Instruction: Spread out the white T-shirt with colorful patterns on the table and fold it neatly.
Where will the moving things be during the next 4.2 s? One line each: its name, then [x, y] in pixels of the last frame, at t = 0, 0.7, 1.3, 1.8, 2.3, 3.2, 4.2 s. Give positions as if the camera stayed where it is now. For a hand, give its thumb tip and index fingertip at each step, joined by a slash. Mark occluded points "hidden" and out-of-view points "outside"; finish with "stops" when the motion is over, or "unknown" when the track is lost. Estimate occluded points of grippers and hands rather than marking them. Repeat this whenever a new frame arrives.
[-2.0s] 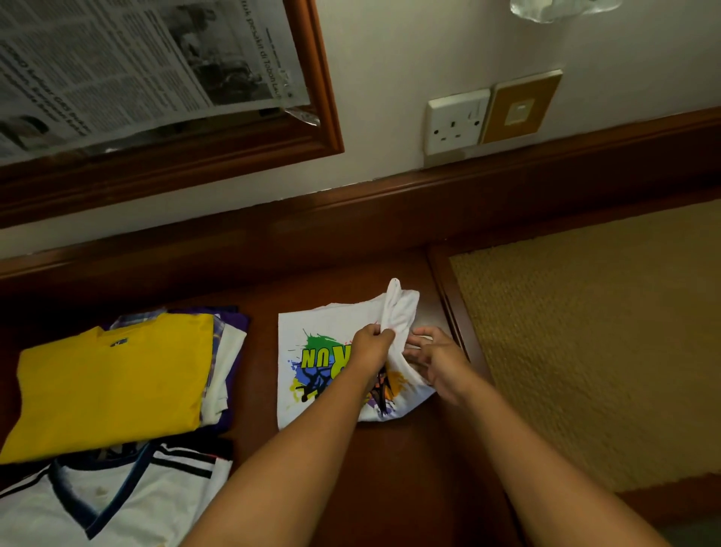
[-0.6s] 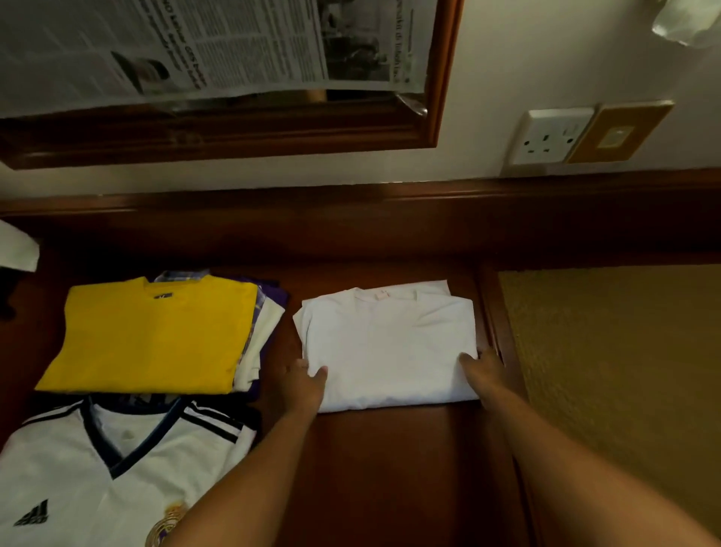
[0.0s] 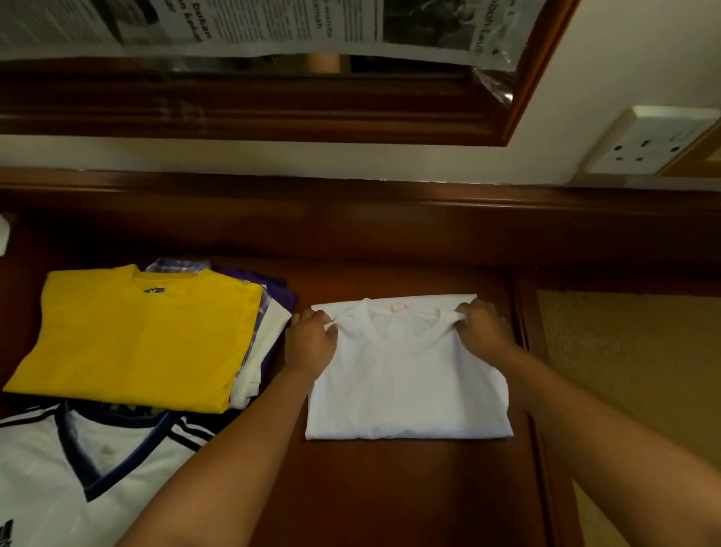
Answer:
white T-shirt with colorful print: [406, 372] [399, 364] [399, 362] [408, 373] [400, 430] outside [39, 537]
left hand: [333, 319]/[325, 316] [344, 338]/[325, 311] [328, 372]/[292, 360] [337, 365]/[294, 323] [312, 408]/[311, 374] outside outside
right hand: [461, 319]/[456, 318] [430, 341]/[442, 308] [471, 354]/[505, 338] [471, 372]/[490, 340] [481, 416]/[494, 368] outside/[158, 478] outside/[100, 493]

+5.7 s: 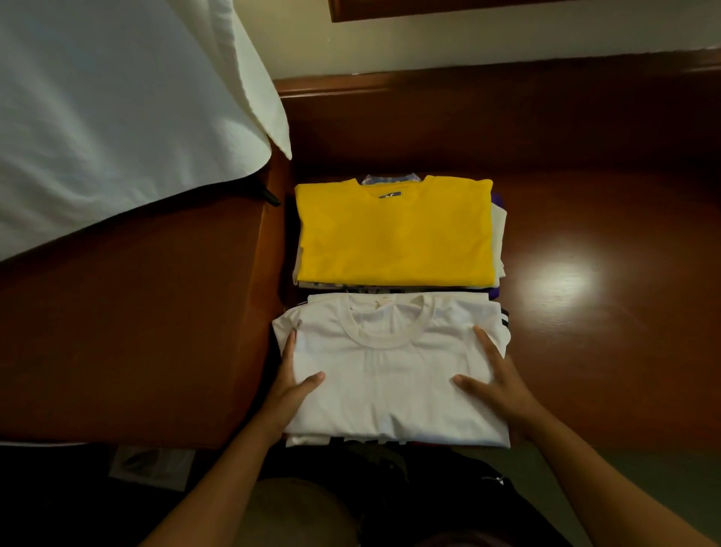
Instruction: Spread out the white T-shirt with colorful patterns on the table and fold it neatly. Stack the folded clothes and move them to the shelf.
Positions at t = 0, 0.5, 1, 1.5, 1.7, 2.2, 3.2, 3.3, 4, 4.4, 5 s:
white T-shirt with colorful print: [391, 370] [391, 371] [395, 370] [398, 366] [410, 372] [529, 418] outside outside outside outside hidden
stack of clothes with white soccer jersey: [383, 442] [384, 441] [395, 438] [399, 433] [407, 441] [497, 483] outside outside outside outside outside
left hand: [329, 374]/[299, 329] [321, 377]/[308, 338] [329, 379]/[325, 339] [326, 374]/[323, 337] [333, 377]/[329, 336] [431, 387]/[435, 337] outside outside outside outside unknown
right hand: [455, 375]/[474, 325] [457, 374]/[468, 323] [454, 375]/[470, 325] [470, 376]/[476, 320] [490, 383]/[501, 324] [646, 475]/[672, 395] outside outside outside unknown

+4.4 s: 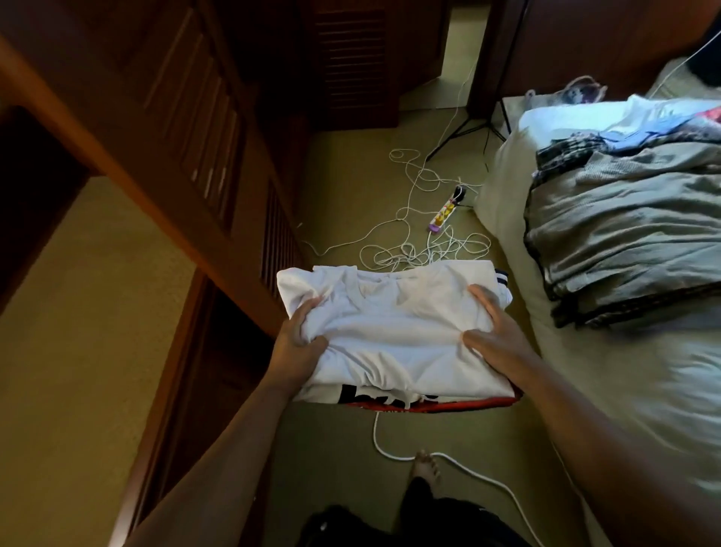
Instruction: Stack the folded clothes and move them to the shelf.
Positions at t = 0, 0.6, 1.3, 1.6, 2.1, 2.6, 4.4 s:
white T-shirt with colorful print: [397, 333] [401, 175] [366, 82] [337, 62] [276, 47] [238, 47] [194, 167]
stack of clothes with white soccer jersey: [400, 401] [402, 208] [376, 98] [351, 75] [298, 57] [265, 48] [216, 163]
left hand: [325, 340]/[323, 300] [354, 168]/[352, 147] [332, 77]/[323, 71] [307, 60]/[296, 56] [251, 59]/[234, 50] [227, 63]/[205, 57] [186, 179]/[169, 181]
right hand: [464, 339]/[465, 288] [448, 167]/[452, 143] [397, 68]/[399, 49] [366, 48]/[361, 29] [299, 29]/[286, 12] [251, 27]/[232, 14] [201, 151]/[184, 144]

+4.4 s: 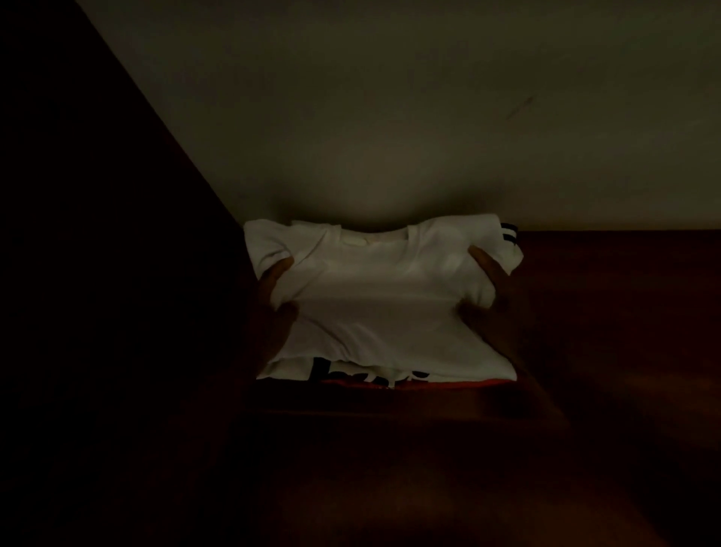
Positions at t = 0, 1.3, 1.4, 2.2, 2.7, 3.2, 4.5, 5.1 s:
white T-shirt with colorful print: [383, 299] [387, 296] [386, 298] [384, 295] [387, 293] [390, 320] stops
left hand: [297, 298]/[289, 253] [323, 343]/[319, 302] [323, 347]/[321, 307] [336, 291]/[315, 278] [344, 266]/[324, 237] [340, 261]/[320, 225] unknown
right hand: [460, 304]/[474, 246] [439, 377]/[436, 311] [433, 380]/[436, 312] [426, 290]/[446, 257] [422, 268]/[440, 234] [434, 269]/[469, 228] unknown

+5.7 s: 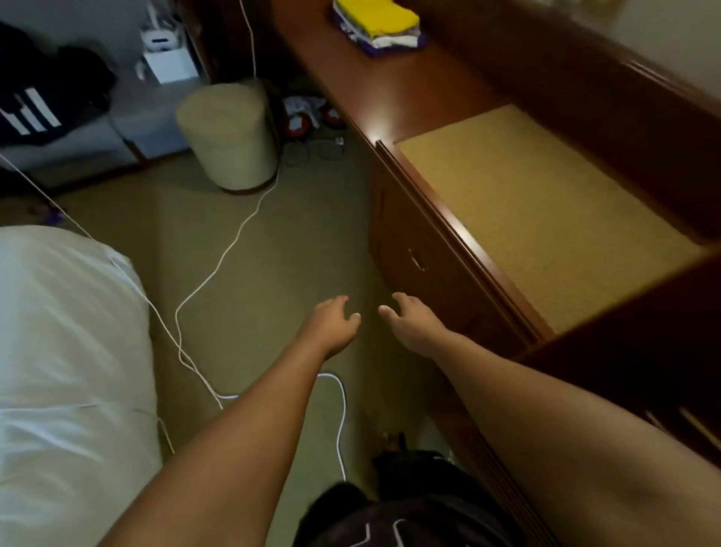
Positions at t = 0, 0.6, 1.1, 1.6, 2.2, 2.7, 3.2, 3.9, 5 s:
left hand: [357, 313]/[344, 296] [304, 156]/[298, 150] [299, 79]/[297, 77] [310, 32]/[310, 33] [331, 5]/[335, 7] outside outside outside [351, 4]/outside
right hand: [379, 306]/[394, 292] [328, 153]/[345, 154] [322, 83]/[338, 90] [330, 36]/[347, 45] [351, 15]/[365, 27] [382, 8]/[398, 14] [382, 18]/[405, 24] [383, 22]/[405, 29] [377, 24]/[401, 24]

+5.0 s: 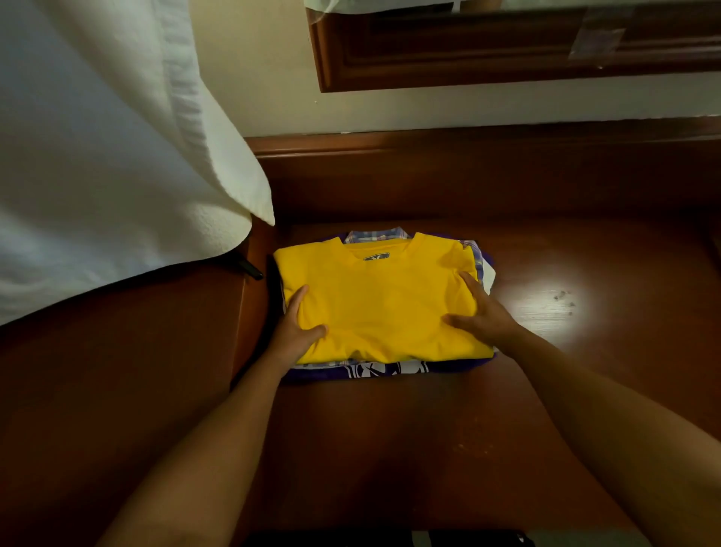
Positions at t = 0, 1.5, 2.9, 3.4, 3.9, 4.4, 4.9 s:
stack of clothes with yellow shirt: [381, 305] [656, 476] outside outside outside outside outside
left hand: [325, 325]/[308, 284] [544, 456]/[560, 397] outside outside outside outside outside
right hand: [444, 315]/[462, 270] outside outside unknown

